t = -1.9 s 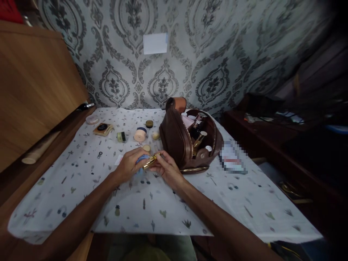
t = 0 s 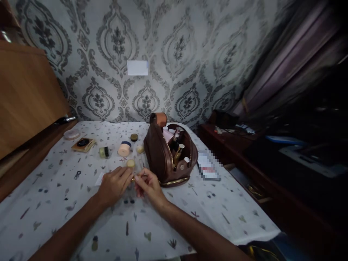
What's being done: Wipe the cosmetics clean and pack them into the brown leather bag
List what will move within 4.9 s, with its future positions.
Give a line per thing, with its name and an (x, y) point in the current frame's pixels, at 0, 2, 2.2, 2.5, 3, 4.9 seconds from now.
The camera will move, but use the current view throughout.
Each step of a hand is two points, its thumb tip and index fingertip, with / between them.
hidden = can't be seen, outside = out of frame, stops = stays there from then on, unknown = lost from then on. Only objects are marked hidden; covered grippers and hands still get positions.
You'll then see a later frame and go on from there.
gold cosmetic tube: (133, 178) hidden (170, 182) (205, 141) (192, 149) (181, 156)
blue cloth: hidden hidden (149, 183) hidden hidden (148, 176)

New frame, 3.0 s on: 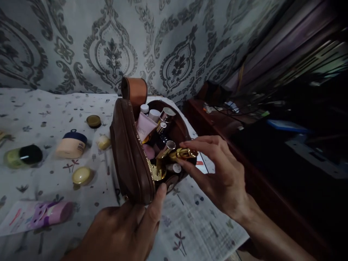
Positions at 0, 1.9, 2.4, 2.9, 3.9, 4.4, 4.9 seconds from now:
gold cosmetic tube: (182, 154) (164, 163) stops
blue cloth: hidden (96, 217) (61, 237) outside hidden hidden hidden
left hand: (149, 214)/(162, 188) (145, 225)/(159, 194) (70, 231)/(80, 200) outside unknown
right hand: (180, 159)/(182, 146) (172, 158)/(161, 146) unknown

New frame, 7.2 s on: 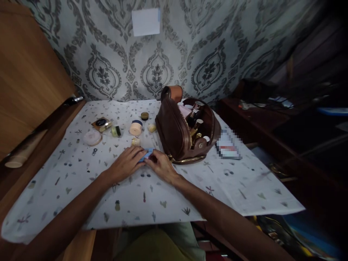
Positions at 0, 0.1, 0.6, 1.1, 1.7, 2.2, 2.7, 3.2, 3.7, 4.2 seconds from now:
blue cloth: (146, 156) (142, 154) (128, 160) (132, 152) (134, 154) (136, 161) (145, 167) (155, 173) (184, 185) (193, 182)
pink and white squeeze tube: hidden (147, 155) (141, 155) (142, 155) (145, 154) (155, 158) (180, 166) (180, 174) (249, 174) (263, 160)
left hand: (144, 162)/(147, 154) (141, 160)/(143, 153) (135, 153)/(129, 159) (133, 150)/(132, 147) (140, 160)/(136, 153) (145, 155)/(141, 152) unknown
right hand: (145, 159)/(146, 159) (145, 157)/(146, 157) (149, 151)/(146, 150) (147, 153)/(149, 152) (148, 157)/(149, 150) (169, 162)/(163, 150) (189, 176)/(183, 163) (204, 187)/(197, 182) (269, 187)/(269, 169) (284, 169)/(285, 153)

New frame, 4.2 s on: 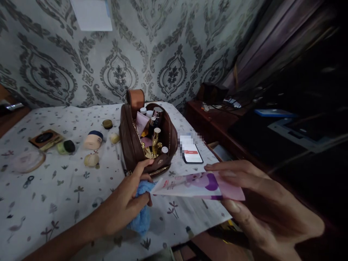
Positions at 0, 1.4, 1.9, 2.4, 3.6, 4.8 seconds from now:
blue cloth: (141, 210) (144, 186) (146, 194) (147, 205) (119, 257) (151, 204)
pink and white squeeze tube: (198, 186) (189, 171) (168, 204) (161, 210) (156, 244) (169, 215)
left hand: (146, 192)/(152, 161) (138, 189)/(151, 166) unknown
right hand: (218, 194)/(217, 176) (199, 171)/(201, 149) (182, 207)/(154, 174) (155, 223)/(153, 208) (157, 247)/(144, 244) (174, 218)/(161, 193)

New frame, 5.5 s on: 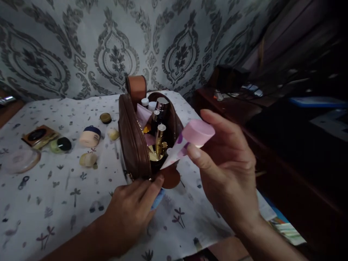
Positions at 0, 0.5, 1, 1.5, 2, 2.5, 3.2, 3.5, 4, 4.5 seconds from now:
blue cloth: (158, 199) (158, 200) (158, 201) (158, 199) (147, 192) (146, 203) (88, 165) (87, 171) (76, 180) (70, 179)
pink and white squeeze tube: (186, 144) (171, 149) (164, 156) (164, 158) (166, 155) (164, 152) stops
small jar with yellow lid: (88, 159) (88, 159) (88, 159) (88, 159) (88, 159) (88, 159) hidden hidden hidden (91, 173)
left hand: (153, 195)/(163, 180) (153, 195)/(163, 177) (154, 198)/(163, 178) (159, 198)/(164, 179) (146, 188)/(153, 170) (144, 198)/(152, 178) (92, 163)/(92, 149) (88, 166)/(92, 157) (73, 169)/(79, 179) (64, 162)/(76, 153)
right hand: (188, 145)/(198, 114) (164, 154)/(172, 135) (167, 160)/(161, 152) (167, 159)/(162, 155) (176, 162)/(167, 152) (170, 164)/(172, 148) (108, 203)/(97, 192) (91, 177)/(95, 157) (73, 195)/(84, 172) (73, 189)/(85, 174)

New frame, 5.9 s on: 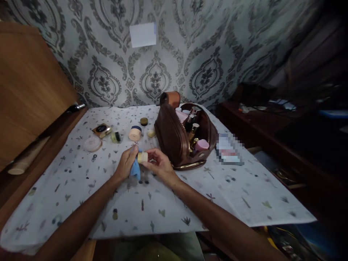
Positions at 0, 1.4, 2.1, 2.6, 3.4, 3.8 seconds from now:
blue cloth: (135, 167) (138, 168) (138, 168) (138, 165) (145, 175) (177, 149)
small jar with yellow lid: (142, 157) (149, 156) (148, 157) (148, 157) (171, 167) (226, 121)
left hand: (138, 146)/(137, 157) (146, 156)/(150, 149) (146, 155)/(149, 151) (143, 151)/(142, 149) (145, 144)/(149, 157) (179, 153)/(194, 142)
right hand: (142, 163)/(146, 155) (155, 147)/(148, 152) (150, 154)/(147, 149) (147, 159)/(144, 150) (166, 181)/(159, 162) (222, 131)/(224, 119)

